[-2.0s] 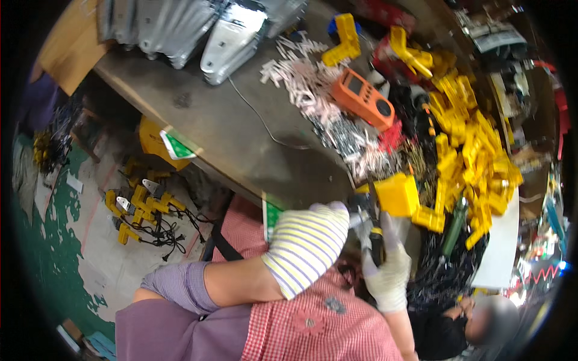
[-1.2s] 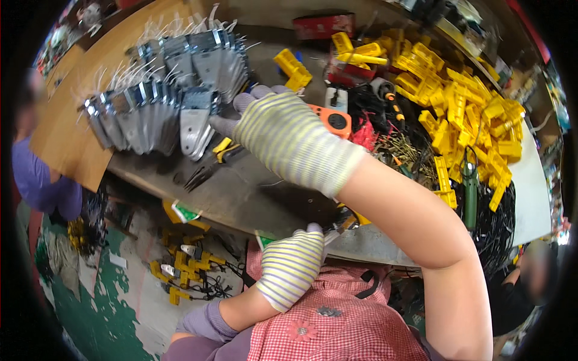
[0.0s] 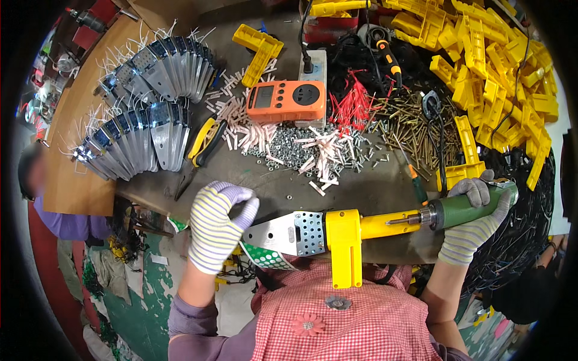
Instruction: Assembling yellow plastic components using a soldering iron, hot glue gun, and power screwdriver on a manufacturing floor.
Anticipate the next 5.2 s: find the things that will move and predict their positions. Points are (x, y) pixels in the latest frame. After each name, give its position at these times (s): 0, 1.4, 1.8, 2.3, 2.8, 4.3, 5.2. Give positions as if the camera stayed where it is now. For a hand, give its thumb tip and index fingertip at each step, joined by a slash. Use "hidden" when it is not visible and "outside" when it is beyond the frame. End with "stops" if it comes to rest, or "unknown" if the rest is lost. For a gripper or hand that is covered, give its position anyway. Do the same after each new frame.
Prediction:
assembled yellow pipe welder with metal plate and cord: (341, 233) (343, 234) (344, 233) (344, 232) (344, 230) (333, 225) (335, 195)
green electric screwdriver: (465, 208) (439, 202) (438, 201) (437, 197) (435, 191) (501, 186) (501, 186)
left hand: (258, 207)/(253, 196) (311, 232)/(303, 226) (316, 236)/(309, 226) (316, 234)/(314, 218) (315, 229)/(314, 215) (297, 255)/(296, 210) (288, 221)/(280, 193)
right hand: (508, 191)/(491, 172) (497, 181)/(474, 170) (497, 180)/(472, 165) (496, 174)/(470, 162) (490, 171)/(465, 153) (437, 106)/(438, 100) (467, 69)/(459, 59)

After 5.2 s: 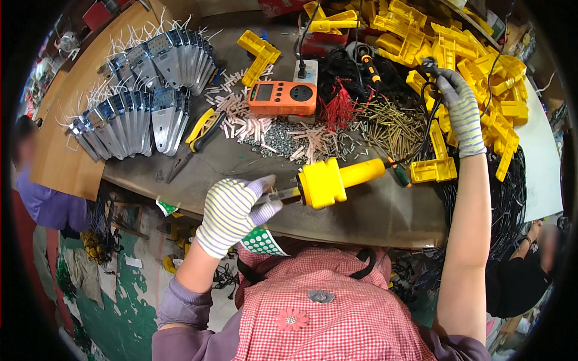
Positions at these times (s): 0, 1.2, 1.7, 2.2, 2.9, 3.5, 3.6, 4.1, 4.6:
assembled yellow pipe welder with metal plate and cord: (321, 183) (278, 171) (278, 171) (278, 171) (280, 172) (195, 249) (193, 281) hidden hidden
left hand: (278, 205)/(271, 178) (216, 232)/(211, 230) (252, 245)/(252, 239) (254, 245)/(250, 240) (282, 204)/(259, 148) (182, 237)/(165, 202) (181, 266)/(181, 256) (165, 258)/(168, 258) (163, 264)/(159, 261)
right hand: (436, 79)/(430, 72) (303, 102)/(287, 78) (255, 242)/(251, 231) (255, 232)/(253, 223) (306, 153)/(297, 140) (188, 318)/(174, 306) (195, 306)/(174, 280) (400, 104)/(399, 103) (438, 136)/(438, 125)

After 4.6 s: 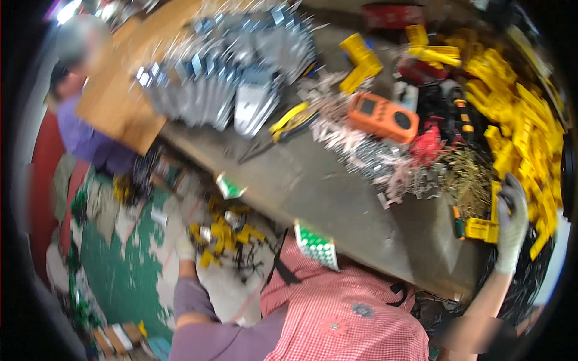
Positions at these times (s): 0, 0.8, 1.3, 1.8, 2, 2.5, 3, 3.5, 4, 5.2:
black plastic spacer ring: (507, 200) (468, 240) (435, 256) (428, 252) (428, 250) (418, 268) (416, 256) hidden hidden hidden
perforated metal heating plate with white wires: (254, 101) (254, 101) (254, 101) (365, 219) (371, 240) (357, 233) (357, 229) (383, 253) (383, 253) (403, 245)
yellow plastic handle housing half: hidden hidden hidden hidden hidden hidden hidden (551, 219) (546, 222) (442, 206)
left hand: (192, 229)/(189, 225) (155, 236)/(152, 230) (244, 137)/(233, 123) (334, 242)/(346, 193) (350, 262)/(369, 214) (393, 262)/(401, 250) (392, 261)/(410, 235) (378, 274)/(409, 219) (379, 269)/(410, 222) (404, 207)/(421, 207)
right hand: (502, 200)/(505, 189) (478, 250)/(472, 248) (421, 268)/(445, 231) (418, 268)/(439, 238) (417, 268)/(439, 234) (403, 285)/(428, 240) (400, 274)/(429, 226) (397, 270)/(401, 253) (538, 240)/(548, 243) (469, 203)/(469, 200)

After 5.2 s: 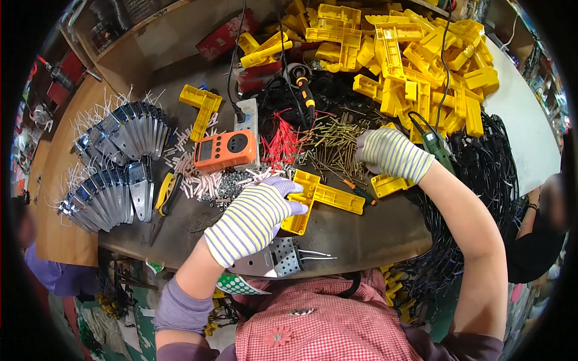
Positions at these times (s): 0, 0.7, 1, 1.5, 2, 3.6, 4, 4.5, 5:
perforated metal heating plate with white wires: (269, 259) (269, 259) (269, 259) (269, 259) (269, 259) hidden (290, 262) (287, 262) (286, 258)
yellow plastic handle housing half: (312, 197) (284, 179) (283, 202) (260, 216) (267, 224) (272, 233) (325, 243) (319, 239) (305, 241)
few long brass screws: hidden (365, 123) (324, 185) (303, 201) (309, 200) hidden hidden hidden hidden
left hand: (282, 216)/(300, 206) (251, 201)/(242, 178) (240, 220)/(249, 197) (259, 238)/(253, 212) (273, 246)/(254, 223) (267, 235)/(267, 207) (311, 277)/(302, 217) (309, 275)/(300, 215) (307, 271)/(303, 201)
right hand: (369, 163)/(368, 160) (362, 129)/(364, 126) (319, 173)/(315, 173) (303, 192)/(305, 182) (308, 195)/(305, 184) (326, 243)/(315, 227) (358, 253)/(349, 242) (349, 252)/(339, 237) (336, 257)/(328, 238)

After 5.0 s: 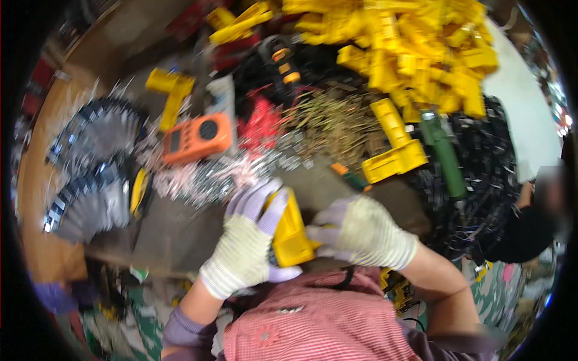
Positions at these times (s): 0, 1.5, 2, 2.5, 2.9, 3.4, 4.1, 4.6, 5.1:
green electric screwdriver: (444, 156) (390, 198) (392, 196) (391, 199) (391, 199) (390, 196) (390, 198) (390, 199) (414, 212)
perforated metal heating plate with white wires: (272, 256) (260, 249) (254, 257) (247, 261) (266, 253) (271, 253) (276, 255) (276, 263) (246, 258)
left hand: (296, 268)/(286, 193) (282, 256)/(269, 204) (235, 249)/(233, 219) (221, 221)/(216, 218) (257, 253)/(249, 248) (268, 250)/(260, 246) (271, 254)/(264, 238) (267, 252)/(266, 242) (198, 216)/(191, 212)
right hand: (327, 252)/(316, 232) (441, 172)/(414, 159) (441, 172)/(414, 157) (440, 175)/(414, 158) (442, 177)/(416, 161) (438, 171)/(416, 163) (442, 177)/(420, 169) (436, 178)/(417, 171) (463, 198)/(442, 172)

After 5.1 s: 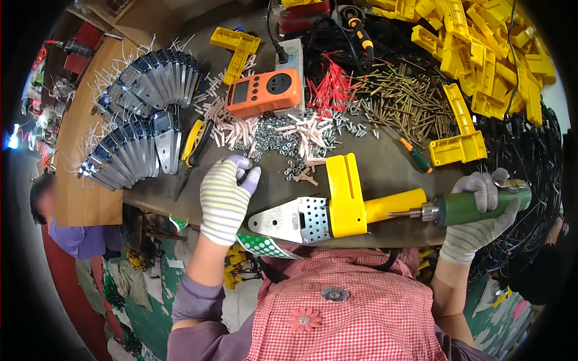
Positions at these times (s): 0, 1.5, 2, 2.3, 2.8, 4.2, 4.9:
green electric screwdriver: (471, 205) (449, 210) (452, 210) (452, 209) (452, 207) (528, 131) (511, 168)
perforated metal heating plate with white wires: (296, 221) (300, 207) (301, 207) (301, 207) (300, 205) (308, 204) (309, 223)
left hand: (255, 170)/(248, 166) (326, 236)/(319, 225) (328, 235)/(321, 223) (327, 237)/(320, 224) (326, 236)/(322, 224) (320, 242)/(319, 230) (309, 241)/(308, 192)
right hand: (517, 202)/(504, 169) (498, 199)/(483, 178) (500, 199)/(484, 182) unknown

